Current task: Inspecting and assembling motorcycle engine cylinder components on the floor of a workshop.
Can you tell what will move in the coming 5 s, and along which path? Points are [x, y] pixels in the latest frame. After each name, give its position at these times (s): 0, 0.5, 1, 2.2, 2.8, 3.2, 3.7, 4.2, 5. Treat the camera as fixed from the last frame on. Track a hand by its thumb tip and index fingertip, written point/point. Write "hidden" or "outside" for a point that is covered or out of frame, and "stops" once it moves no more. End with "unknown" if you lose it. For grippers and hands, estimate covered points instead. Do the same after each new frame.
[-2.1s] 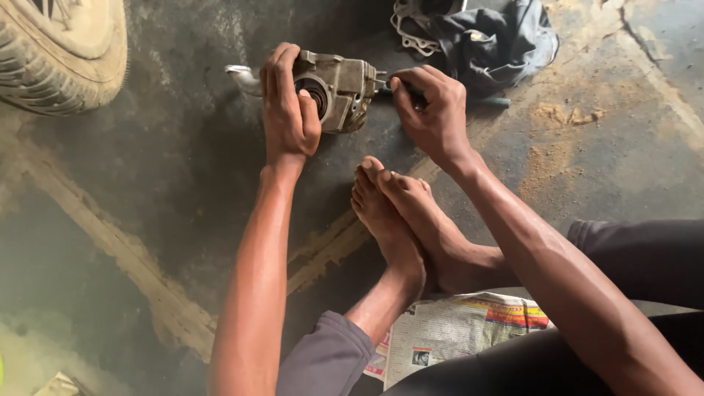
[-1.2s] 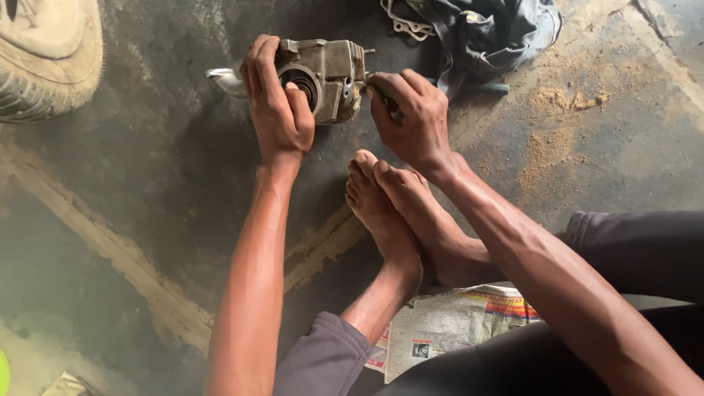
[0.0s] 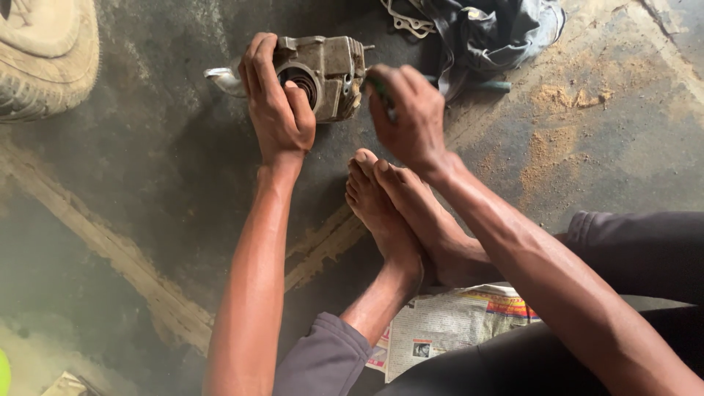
green-handled scraper blade: [382, 92] [379, 89] [389, 68] [385, 63] [379, 82] [383, 83] [384, 78] [397, 59] [395, 61]
right hand: [370, 84]/[374, 71] [365, 83]/[367, 69] [373, 58]/[377, 45] [374, 61]/[377, 43] [371, 72]/[370, 54] [368, 79]/[370, 62] [373, 67]/[376, 50] [388, 55]/[385, 36] [379, 54]/[379, 44]

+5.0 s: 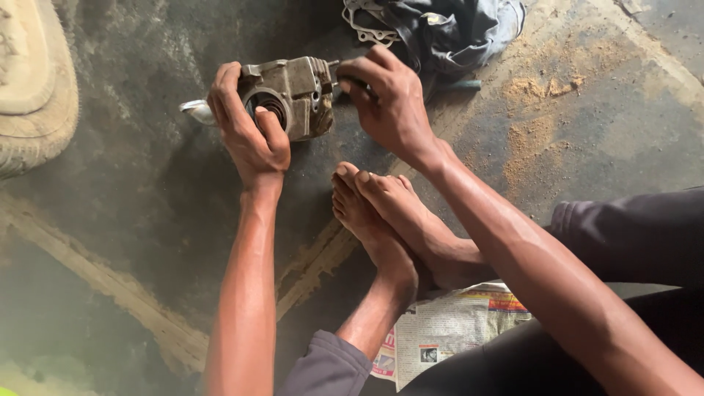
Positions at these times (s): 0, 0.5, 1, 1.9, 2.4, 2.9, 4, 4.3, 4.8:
green-handled scraper blade: [359, 82] [355, 89] [353, 68] [376, 83] [356, 89] [346, 101] [349, 99] [343, 109] [343, 110]
right hand: [343, 78]/[341, 69] [345, 83]/[343, 72] [341, 64]/[336, 51] [359, 72]/[361, 61] [343, 77]/[342, 70] [333, 96]/[338, 85] [336, 93]/[340, 77] [327, 105]/[333, 94] [331, 104]/[337, 97]

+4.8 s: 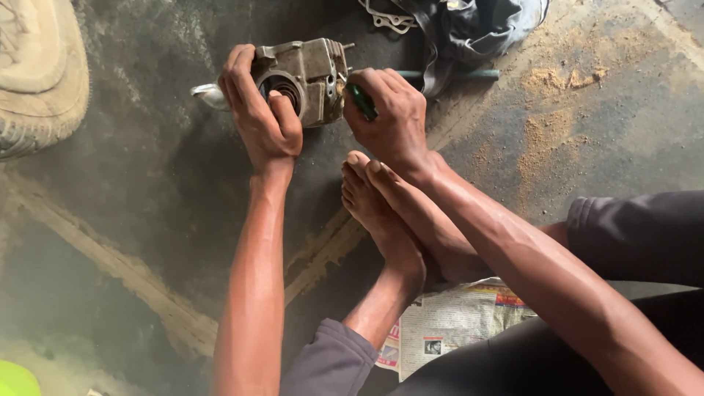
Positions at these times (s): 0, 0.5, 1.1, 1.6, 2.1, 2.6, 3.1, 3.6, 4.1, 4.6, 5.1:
green-handled scraper blade: [359, 98] [360, 99] [369, 92] [361, 94] [355, 92] [359, 87] [359, 79] [361, 66] [360, 89] [374, 83] [359, 101]
right hand: [347, 91]/[353, 83] [346, 89]/[360, 90] [359, 80]/[374, 87] [345, 87]/[359, 88] [341, 86]/[356, 86] [340, 82]/[346, 72] [342, 79]/[347, 67] [345, 65]/[348, 52] [350, 80]/[351, 62] [359, 76]/[367, 64] [343, 99]/[345, 84]

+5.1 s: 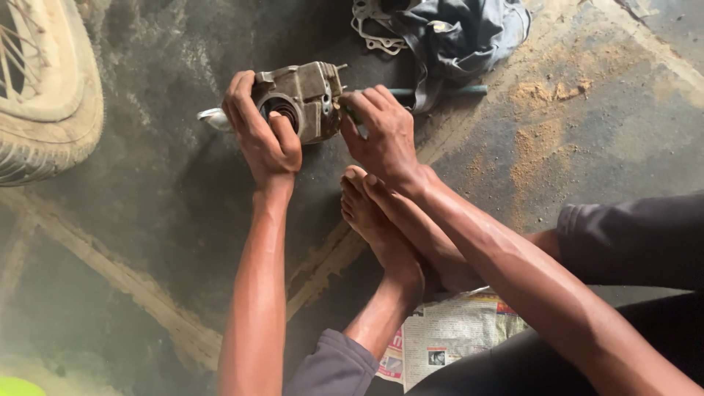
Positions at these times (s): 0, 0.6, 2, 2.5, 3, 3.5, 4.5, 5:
green-handled scraper blade: [355, 117] [354, 114] [365, 90] [356, 117] [363, 112] [370, 103] [355, 114] [370, 97]
right hand: [340, 115]/[341, 101] [339, 114]/[343, 102] [351, 87]/[358, 84] [339, 115]/[343, 103] [349, 98]/[361, 101] [359, 88]/[371, 89] [342, 105]/[351, 104] [359, 85]/[371, 87]

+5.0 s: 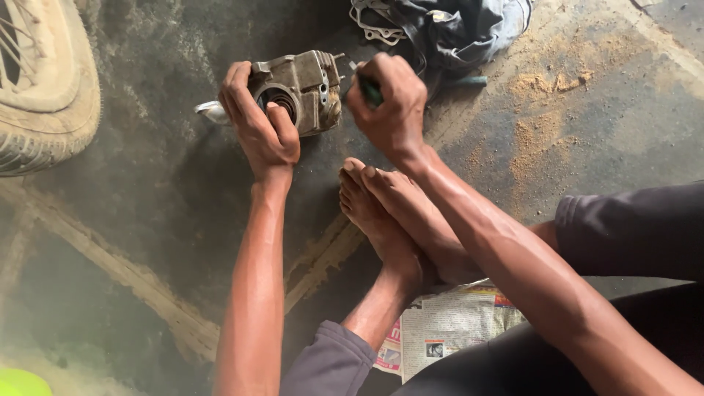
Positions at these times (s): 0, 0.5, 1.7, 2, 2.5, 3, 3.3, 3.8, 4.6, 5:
green-handled scraper blade: [368, 88] [356, 107] [356, 83] [351, 87] [361, 88] [356, 84] [373, 66] [371, 63] [354, 82] [350, 92]
right hand: [357, 75]/[369, 78] [342, 95]/[353, 96] [340, 81]/[339, 70] [336, 82]/[337, 72] [345, 85]/[348, 71] [339, 78]/[343, 74] [354, 52]/[364, 53] [353, 55]/[361, 51] [340, 79]/[349, 78] [337, 84]/[345, 81]

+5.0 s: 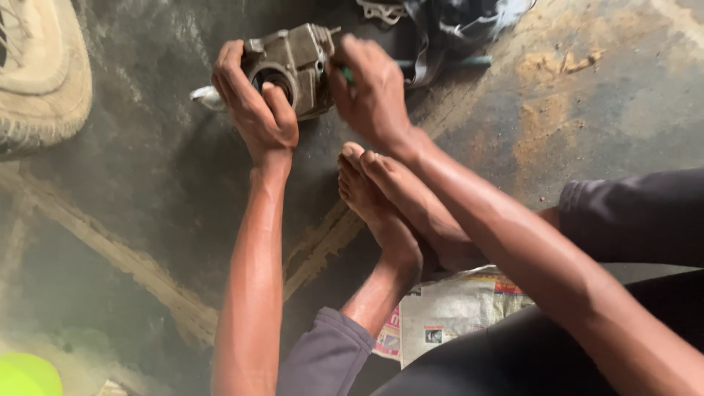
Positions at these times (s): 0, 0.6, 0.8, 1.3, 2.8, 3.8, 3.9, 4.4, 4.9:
green-handled scraper blade: [347, 74] [351, 61] [361, 65] [350, 68] [347, 66] [350, 63] [349, 63] [353, 62] [350, 74]
right hand: [332, 66]/[341, 62] [339, 56]/[346, 51] [347, 47]/[358, 44] [333, 58]/[343, 55] [323, 66]/[328, 55] [322, 64]/[332, 53] [322, 60]/[333, 51] [326, 69]/[331, 57] [326, 71]/[337, 63]

